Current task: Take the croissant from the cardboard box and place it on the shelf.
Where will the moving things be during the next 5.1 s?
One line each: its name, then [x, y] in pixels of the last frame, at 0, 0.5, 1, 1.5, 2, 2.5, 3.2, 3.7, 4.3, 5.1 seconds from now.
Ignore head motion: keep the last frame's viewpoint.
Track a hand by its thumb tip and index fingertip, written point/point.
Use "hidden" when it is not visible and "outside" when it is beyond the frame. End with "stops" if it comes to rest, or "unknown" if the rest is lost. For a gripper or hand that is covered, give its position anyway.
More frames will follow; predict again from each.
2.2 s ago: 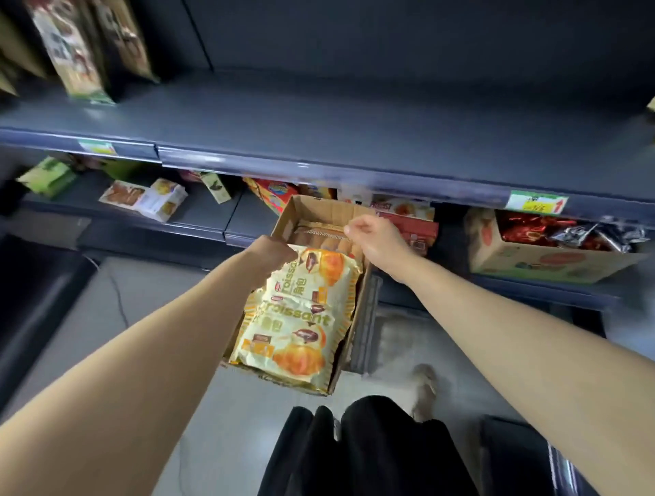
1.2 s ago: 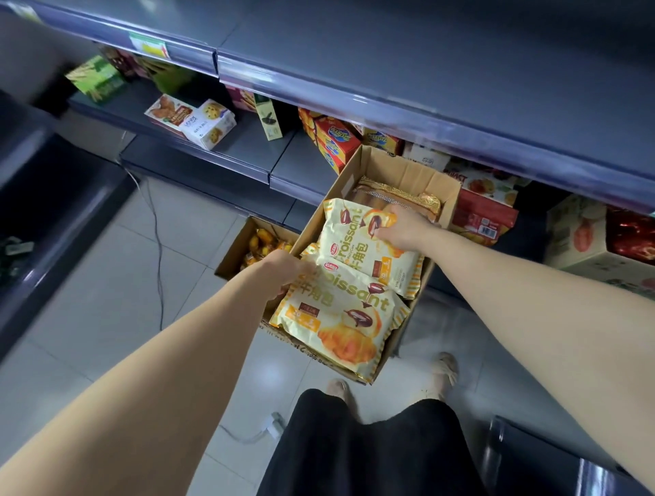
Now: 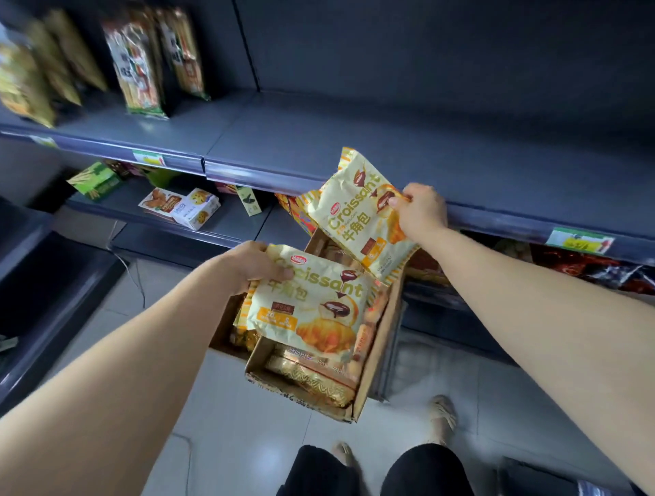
cream croissant packet: [307, 304] [494, 197] outside outside outside outside outside outside outside outside
cream croissant packet: [360, 215] [636, 138] outside outside outside outside outside outside stops
left hand: [298, 277]/[281, 255] [467, 172]/[454, 160] outside outside outside outside outside outside outside outside
right hand: [391, 194]/[398, 204] outside outside outside outside outside outside outside outside outside

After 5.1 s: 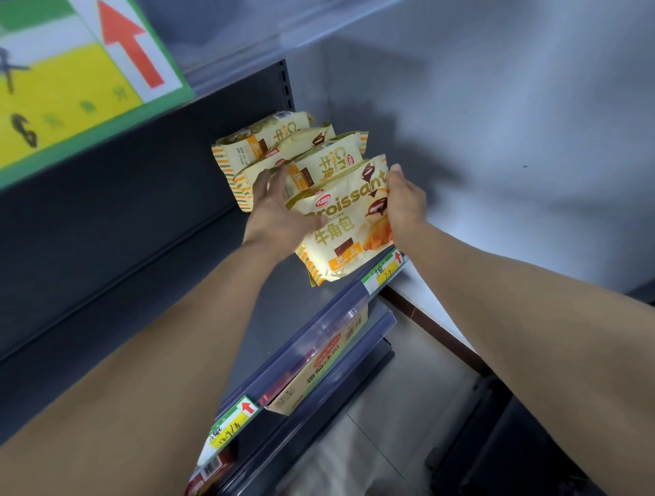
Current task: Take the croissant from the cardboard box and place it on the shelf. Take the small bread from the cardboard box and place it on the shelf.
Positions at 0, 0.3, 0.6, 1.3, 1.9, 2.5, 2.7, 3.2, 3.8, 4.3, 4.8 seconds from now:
left hand: [325, 214]/[284, 155] [328, 227]/[296, 177] [334, 213]/[303, 190] [335, 241]/[268, 207] [331, 241]/[284, 221] [175, 346]/[131, 315] outside unknown
right hand: [397, 166]/[379, 190] [380, 167]/[366, 189] [388, 158]/[370, 187] [392, 153]/[368, 184] [392, 148]/[367, 181] [273, 210]/[268, 220] [82, 392]/[96, 381] outside outside outside outside

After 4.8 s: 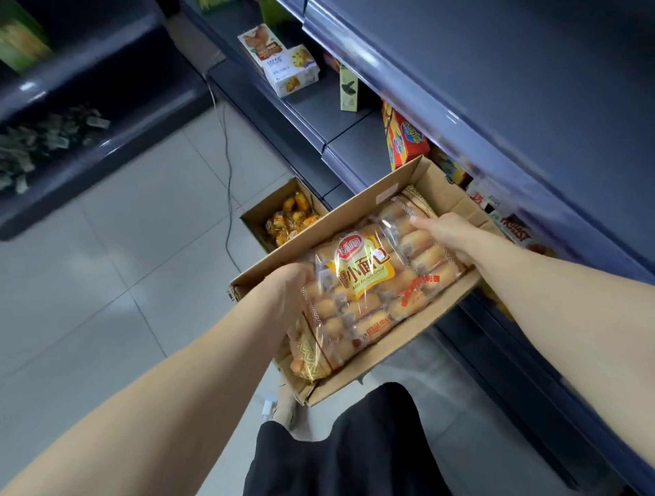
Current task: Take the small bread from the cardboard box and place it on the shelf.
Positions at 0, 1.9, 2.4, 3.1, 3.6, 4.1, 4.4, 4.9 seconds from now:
large gold-edged pack of small bread rolls: [366, 281] outside outside outside outside outside outside outside
left hand: [319, 283]/[311, 293] outside unknown

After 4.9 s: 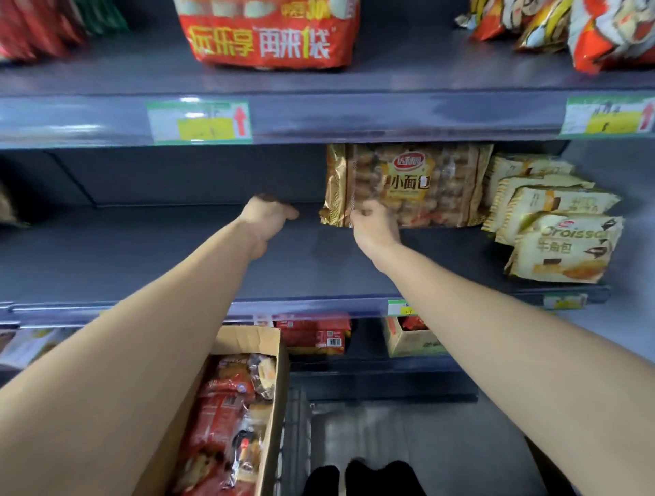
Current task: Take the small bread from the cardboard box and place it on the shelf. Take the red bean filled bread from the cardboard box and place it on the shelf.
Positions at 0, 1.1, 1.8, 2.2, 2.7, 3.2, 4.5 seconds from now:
red packet of red bean bread: [203, 470] [203, 470] outside outside [45, 492] outside [121, 299]
red packet of red bean bread: [215, 419] [215, 419] [215, 419] [215, 419] [217, 412] [215, 419] [252, 249]
left hand: [298, 213]/[291, 206] [170, 463]/[172, 459] [204, 479]/[197, 489] [193, 472]/[190, 476] [117, 444]/[109, 451] [99, 455]/[87, 463] [144, 271]/[136, 269]
right hand: [356, 206]/[357, 203] [201, 412]/[218, 408] [227, 405]/[237, 402] [218, 411]/[227, 405] [205, 432]/[217, 422] [201, 437]/[201, 398] [262, 253]/[259, 244]

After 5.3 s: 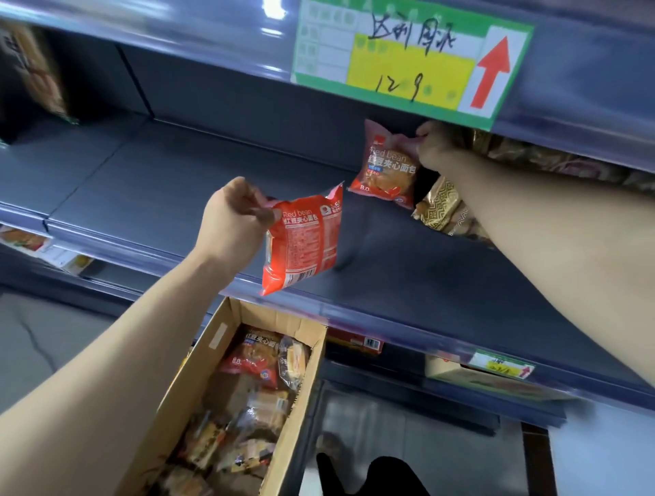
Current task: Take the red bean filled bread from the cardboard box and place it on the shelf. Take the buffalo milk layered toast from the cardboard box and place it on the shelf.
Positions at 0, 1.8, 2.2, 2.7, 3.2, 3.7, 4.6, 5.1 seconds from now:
red packet of red bean bread: [302, 240] [383, 197] [379, 201] [391, 183] stops
red packet of red bean bread: [389, 166] [388, 149] stops
red packet of red bean bread: [254, 355] [254, 355] [254, 355] [254, 355] [253, 352] [256, 376] [379, 224] [376, 226]
left hand: [270, 212]/[263, 208] [293, 216]/[311, 209] [287, 233]/[306, 225] [212, 365]/[225, 364] [180, 391]/[195, 387] [184, 381]/[193, 382] [359, 233]/[362, 213] [327, 239]/[330, 223]
right hand: [405, 136]/[412, 137] [370, 161]/[364, 152] [371, 165]/[357, 148] [244, 367]/[240, 370] [247, 358]/[256, 359] [228, 387]/[262, 368] [383, 240]/[416, 217] [402, 231]/[441, 220]

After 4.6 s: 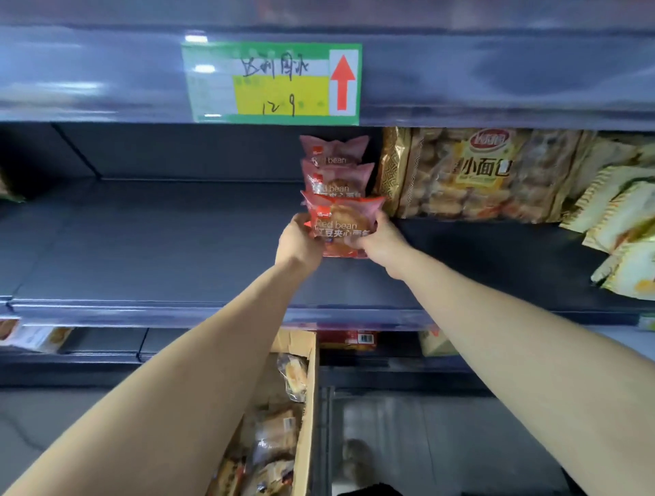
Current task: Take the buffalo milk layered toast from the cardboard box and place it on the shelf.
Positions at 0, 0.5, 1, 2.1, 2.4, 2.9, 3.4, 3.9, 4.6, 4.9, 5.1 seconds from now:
clear packet of layered toast: [271, 478] [271, 478] [271, 478] [216, 446] [192, 443] [143, 416] [60, 327] [82, 283] [130, 270] [135, 270] [141, 265]
clear packet of layered toast: [276, 432] [276, 432] [276, 432] [276, 437] [274, 436] [245, 421] [218, 300] [204, 244] [204, 223] [224, 233] [226, 231]
left hand: [317, 236]/[317, 218] [288, 249]/[289, 234] [211, 380]/[223, 374] [195, 430]/[204, 426] [158, 442]/[151, 446] [95, 427]/[82, 436] outside [29, 318]/outside [92, 304]/[64, 307] [103, 305]/[84, 305] [112, 298]/[95, 299]
right hand: [341, 237]/[366, 209] [355, 225]/[388, 206] [249, 359]/[248, 347] [277, 427]/[284, 416] [259, 449]/[283, 405] [219, 427]/[229, 387] [224, 295]/[215, 318] [213, 234]/[210, 242] [215, 233]/[214, 239] [212, 211]/[234, 229] [215, 217]/[232, 224]

